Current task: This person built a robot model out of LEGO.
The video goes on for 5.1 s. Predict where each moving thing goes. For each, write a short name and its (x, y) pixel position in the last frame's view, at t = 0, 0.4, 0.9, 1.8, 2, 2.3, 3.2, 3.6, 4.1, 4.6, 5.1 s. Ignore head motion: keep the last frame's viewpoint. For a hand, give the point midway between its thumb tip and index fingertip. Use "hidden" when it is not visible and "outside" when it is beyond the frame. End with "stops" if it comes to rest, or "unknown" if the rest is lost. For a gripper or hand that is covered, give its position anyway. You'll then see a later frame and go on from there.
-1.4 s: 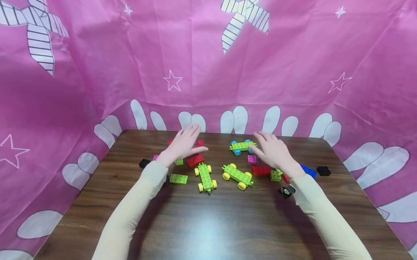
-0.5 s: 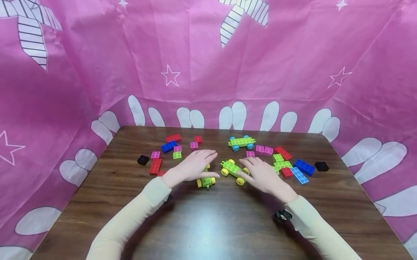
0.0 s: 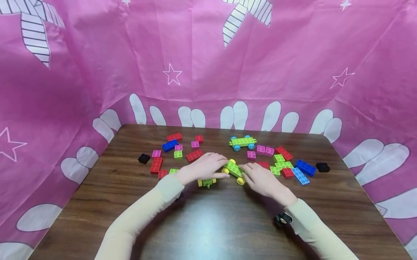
left hand: (233, 171) (233, 172) (233, 172) (236, 178) (237, 178) (237, 178) (232, 177) stops
right hand: (245, 174) (246, 175) (246, 178) (244, 183) (244, 184) (243, 184) (243, 183) (243, 183) (250, 169) (258, 154) (254, 156)

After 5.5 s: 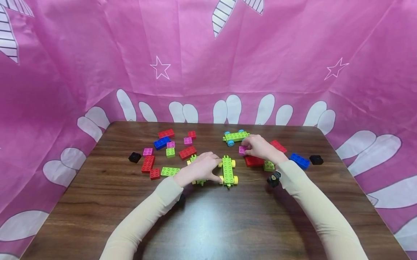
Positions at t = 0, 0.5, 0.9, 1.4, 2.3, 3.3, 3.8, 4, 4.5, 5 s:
small pink square brick: (242, 150) (242, 150) (242, 150) (242, 152) (236, 157) (231, 161) (230, 162) stops
right hand: (247, 151) (247, 152) (247, 150) (247, 153) (241, 159) (236, 163) stops

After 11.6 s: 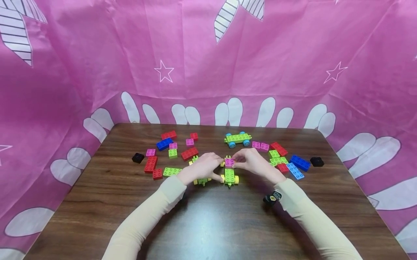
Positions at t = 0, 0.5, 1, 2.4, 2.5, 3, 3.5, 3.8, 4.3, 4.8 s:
right hand: (236, 164) (236, 164) (236, 165) (244, 160) (246, 159) (255, 155) (264, 154) (275, 153) (290, 158) (290, 161)

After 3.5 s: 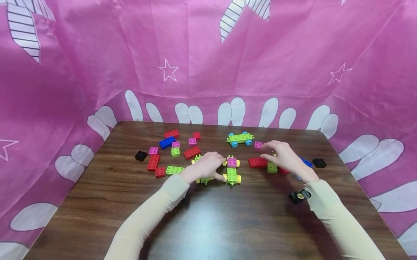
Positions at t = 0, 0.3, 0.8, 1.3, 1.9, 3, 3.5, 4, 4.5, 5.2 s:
right hand: (266, 154) (278, 154) (293, 159) (292, 161) (292, 161) (291, 164) stops

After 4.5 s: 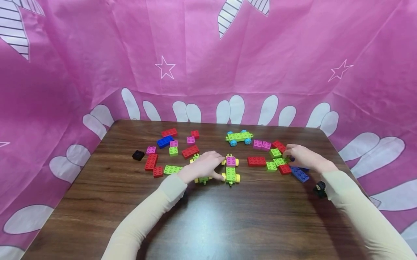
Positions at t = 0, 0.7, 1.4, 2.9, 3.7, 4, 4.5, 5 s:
lime green 2x4 plate: (281, 161) (282, 160) (279, 154) (245, 157) (238, 158) (237, 159) (234, 160) (233, 161)
right hand: (293, 165) (292, 165) (289, 158) (253, 162) (244, 161) (241, 162) (238, 161) (235, 162)

